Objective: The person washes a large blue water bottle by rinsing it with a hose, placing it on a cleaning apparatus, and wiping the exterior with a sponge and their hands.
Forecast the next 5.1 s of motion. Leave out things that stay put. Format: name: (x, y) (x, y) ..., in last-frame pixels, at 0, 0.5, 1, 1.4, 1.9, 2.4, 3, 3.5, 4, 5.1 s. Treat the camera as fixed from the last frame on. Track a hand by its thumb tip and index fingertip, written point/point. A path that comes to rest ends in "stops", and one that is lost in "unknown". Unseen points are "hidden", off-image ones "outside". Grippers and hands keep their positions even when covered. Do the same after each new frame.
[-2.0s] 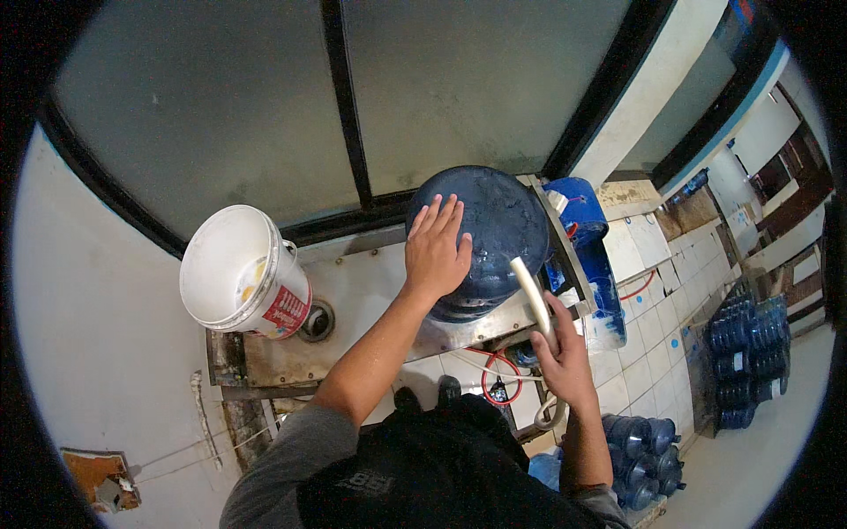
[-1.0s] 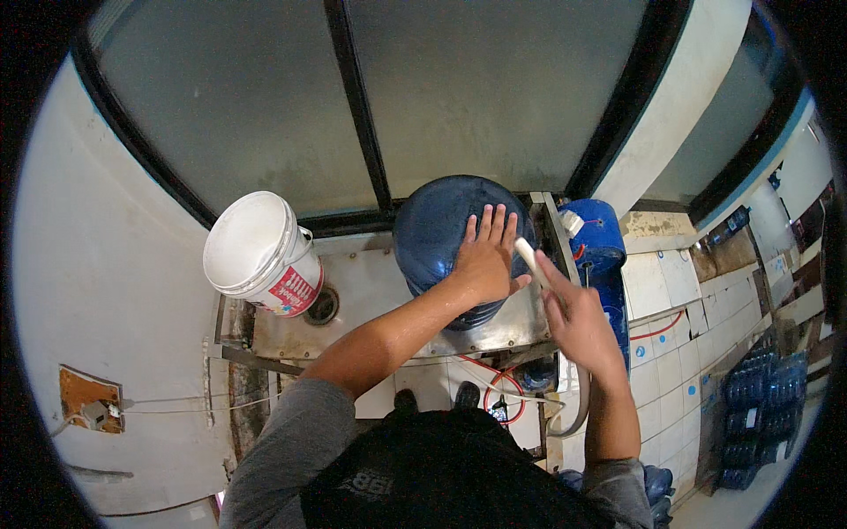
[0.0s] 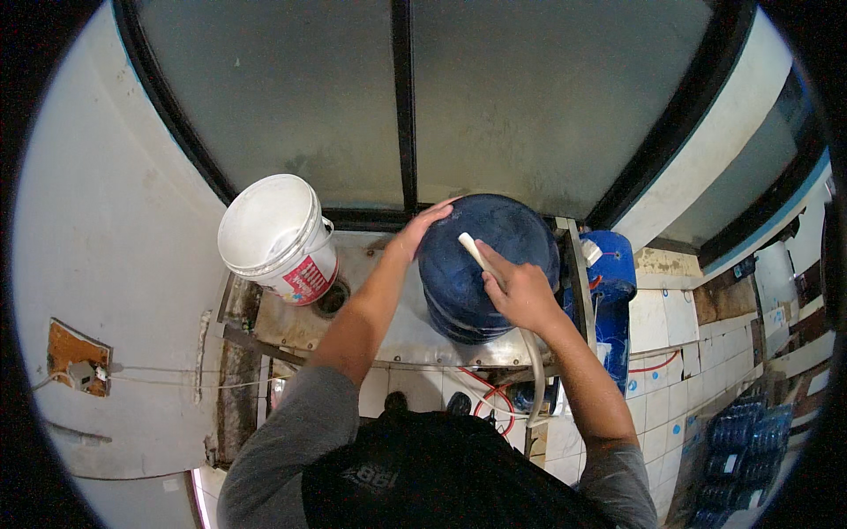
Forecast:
large blue water bottle: (486, 267) (491, 262) (493, 264) (493, 266) (492, 267) (478, 262) (487, 271) (501, 280) (498, 281) (487, 269)
white hose: (516, 309) (504, 305) (502, 302) (497, 287) (494, 294) (499, 287) (493, 285) (496, 288) (492, 291) (504, 297)
left hand: (453, 205)/(465, 203) (422, 252)/(425, 238) (431, 252)/(446, 248) (441, 271)/(441, 260) (441, 266)/(441, 254) (460, 230)/(459, 211) (442, 288)/(448, 276) (440, 295)/(448, 286) (450, 271)/(463, 272) (457, 233)/(471, 226)
right hand: (491, 281)/(485, 245) (485, 274)/(487, 229) (482, 283)/(464, 243) (480, 289)/(484, 226) (473, 293)/(458, 254) (482, 275)/(468, 246) (478, 285)/(466, 250) (480, 285)/(470, 252) (479, 287)/(466, 254) (482, 285)/(462, 250)

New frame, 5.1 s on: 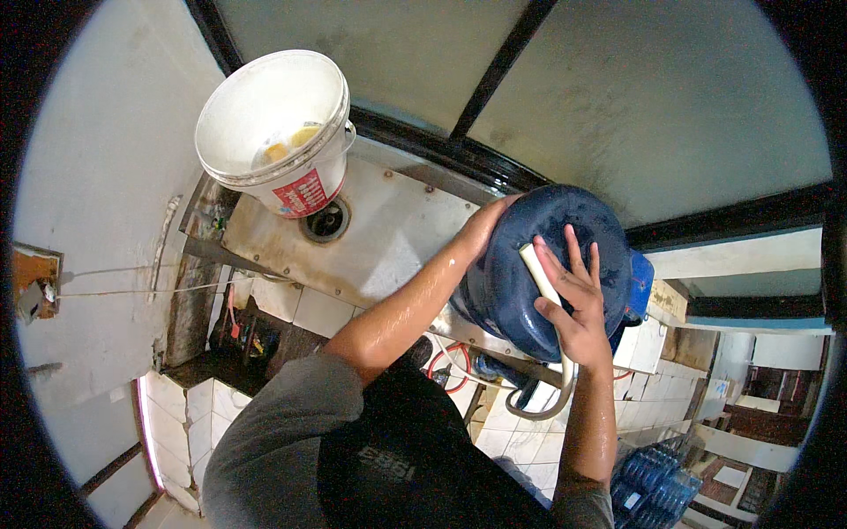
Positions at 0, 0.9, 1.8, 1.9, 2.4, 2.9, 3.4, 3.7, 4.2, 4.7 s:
left hand: (517, 206)/(531, 201) (510, 235)/(519, 204) (515, 200)/(527, 213) (528, 193)/(541, 205) (489, 212)/(504, 223) (485, 222)/(502, 229) (471, 238)/(482, 224) (461, 228)/(475, 235) (463, 227)/(477, 233) (483, 217)/(499, 228)
right hand: (540, 301)/(535, 250) (545, 275)/(550, 229) (544, 282)/(537, 240) (545, 281)/(537, 240) (536, 278)/(530, 237) (537, 283)/(529, 241) unknown

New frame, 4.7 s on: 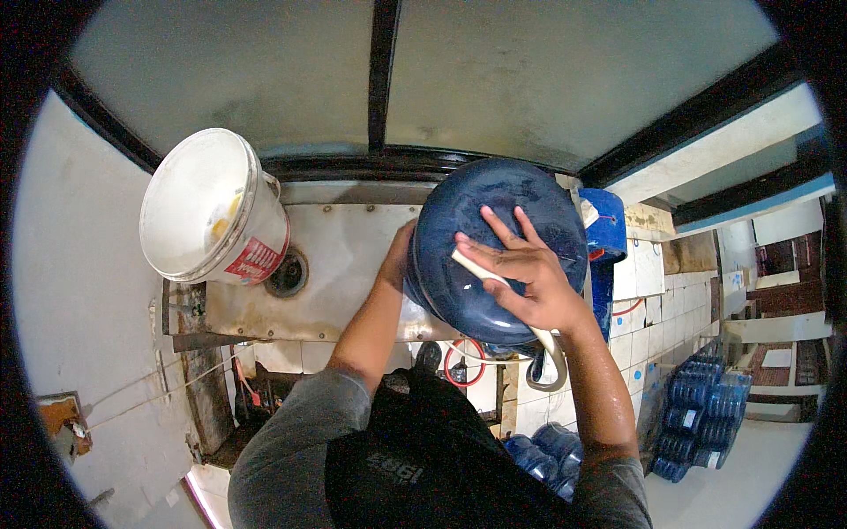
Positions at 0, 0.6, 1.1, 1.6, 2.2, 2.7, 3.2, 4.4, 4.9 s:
left hand: (425, 216)/(446, 219) (430, 215)/(445, 211) (430, 185)/(454, 184) (428, 208)/(444, 196) (417, 217)/(434, 211) (438, 250)/(433, 215) (423, 205)/(447, 191) (416, 229)/(435, 225) (420, 212)/(440, 203)
right hand: (492, 281)/(462, 244) (489, 279)/(459, 243) (485, 282)/(459, 245) (477, 265)/(453, 230) (480, 285)/(451, 244) (488, 280)/(464, 235) (477, 274)/(458, 227) (485, 265)/(467, 219) (486, 281)/(463, 239)

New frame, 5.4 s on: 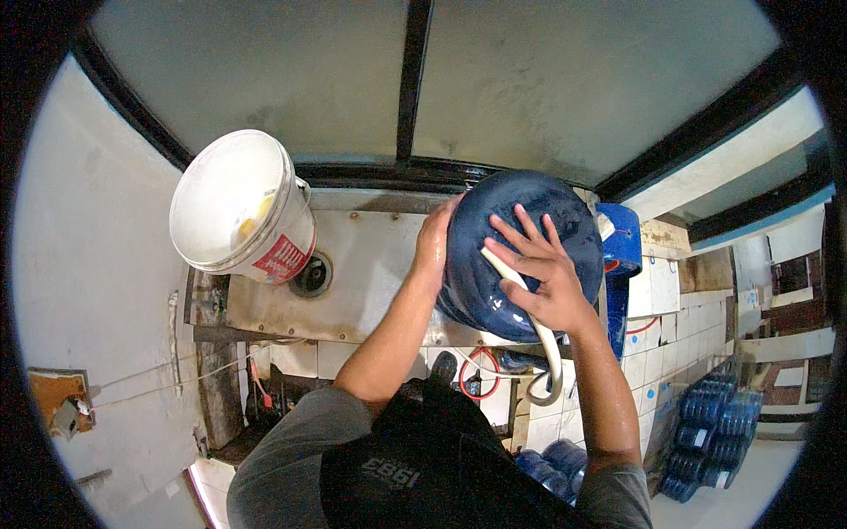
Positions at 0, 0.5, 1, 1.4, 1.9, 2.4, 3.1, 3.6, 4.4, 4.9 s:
left hand: (448, 207)/(468, 200) (459, 197)/(477, 197) (478, 201)/(483, 177) (464, 246)/(467, 195) (427, 252)/(442, 242) (437, 228)/(456, 226) (422, 259)/(439, 257) (421, 239)/(439, 232) (424, 261)/(425, 244) (427, 237)/(444, 225)
right hand: (508, 288)/(487, 244) (508, 290)/(486, 249) (502, 287)/(483, 247) (495, 290)/(476, 246) (488, 285)/(471, 240) (502, 279)/(491, 233) (515, 274)/(506, 233) (495, 265)/(483, 224) (493, 279)/(477, 241) (493, 278)/(479, 238)

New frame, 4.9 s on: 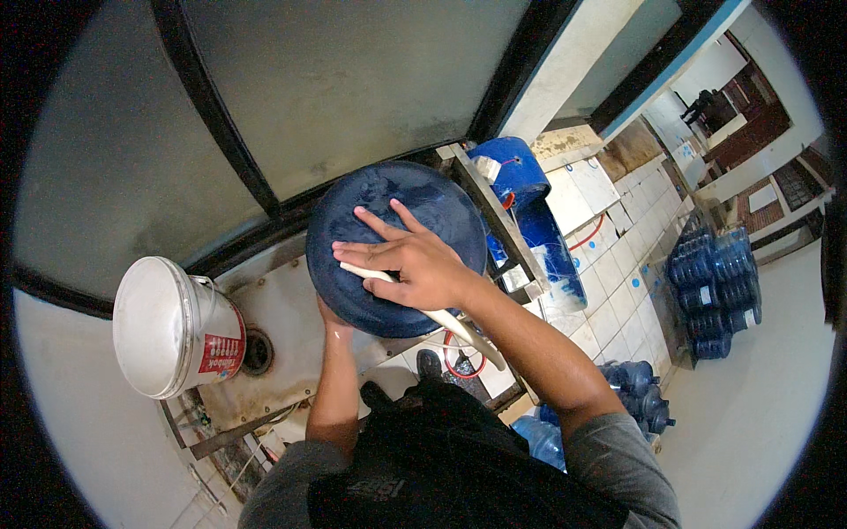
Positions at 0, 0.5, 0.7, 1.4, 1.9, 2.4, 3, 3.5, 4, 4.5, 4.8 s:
white hose: (433, 312) (437, 299) (432, 302) (432, 308) (421, 302) (416, 300) (414, 302) (417, 299) (422, 287) (423, 297) (426, 299)
left hand: (320, 270)/(332, 251) (309, 261)/(330, 241) (316, 247)/(340, 231) (322, 221)/(350, 215) (324, 243)/(347, 234) (334, 271)/(334, 247) (328, 267)/(339, 246) (344, 264)/(348, 247) (345, 277)/(354, 262) (342, 268)/(359, 259) (339, 272)/(357, 263)
right hand: (372, 285)/(339, 257) (375, 270)/(343, 238) (377, 278)/(339, 249) (383, 290)/(340, 266) (370, 286)/(332, 264) (367, 273)/(333, 247) (370, 284)/(328, 259) (379, 285)/(337, 261) (369, 262)/(337, 236) (374, 279)/(335, 257) (384, 288)/(339, 267)

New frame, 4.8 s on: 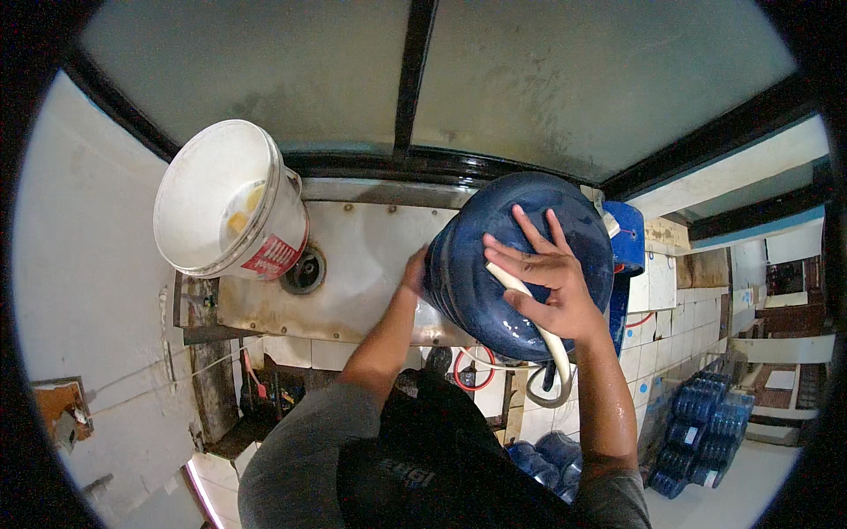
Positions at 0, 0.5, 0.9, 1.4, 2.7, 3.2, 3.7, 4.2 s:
white hose: (547, 331) (542, 333) (539, 327) (536, 330) (527, 333) (529, 334) (537, 337) hidden
left hand: (428, 239)/(447, 240) (428, 249)/(444, 245) (454, 203)/(478, 206) (487, 190)/(498, 167) (468, 219)/(482, 213) (443, 228)/(458, 224) (456, 203)/(483, 210) (456, 212)/(476, 206)
right hand: (509, 297)/(484, 256) (503, 289)/(480, 249) (501, 281)/(483, 241) (504, 277)/(485, 238) (497, 289)/(478, 254) (499, 288)/(480, 250) (501, 300)/(479, 266) unknown

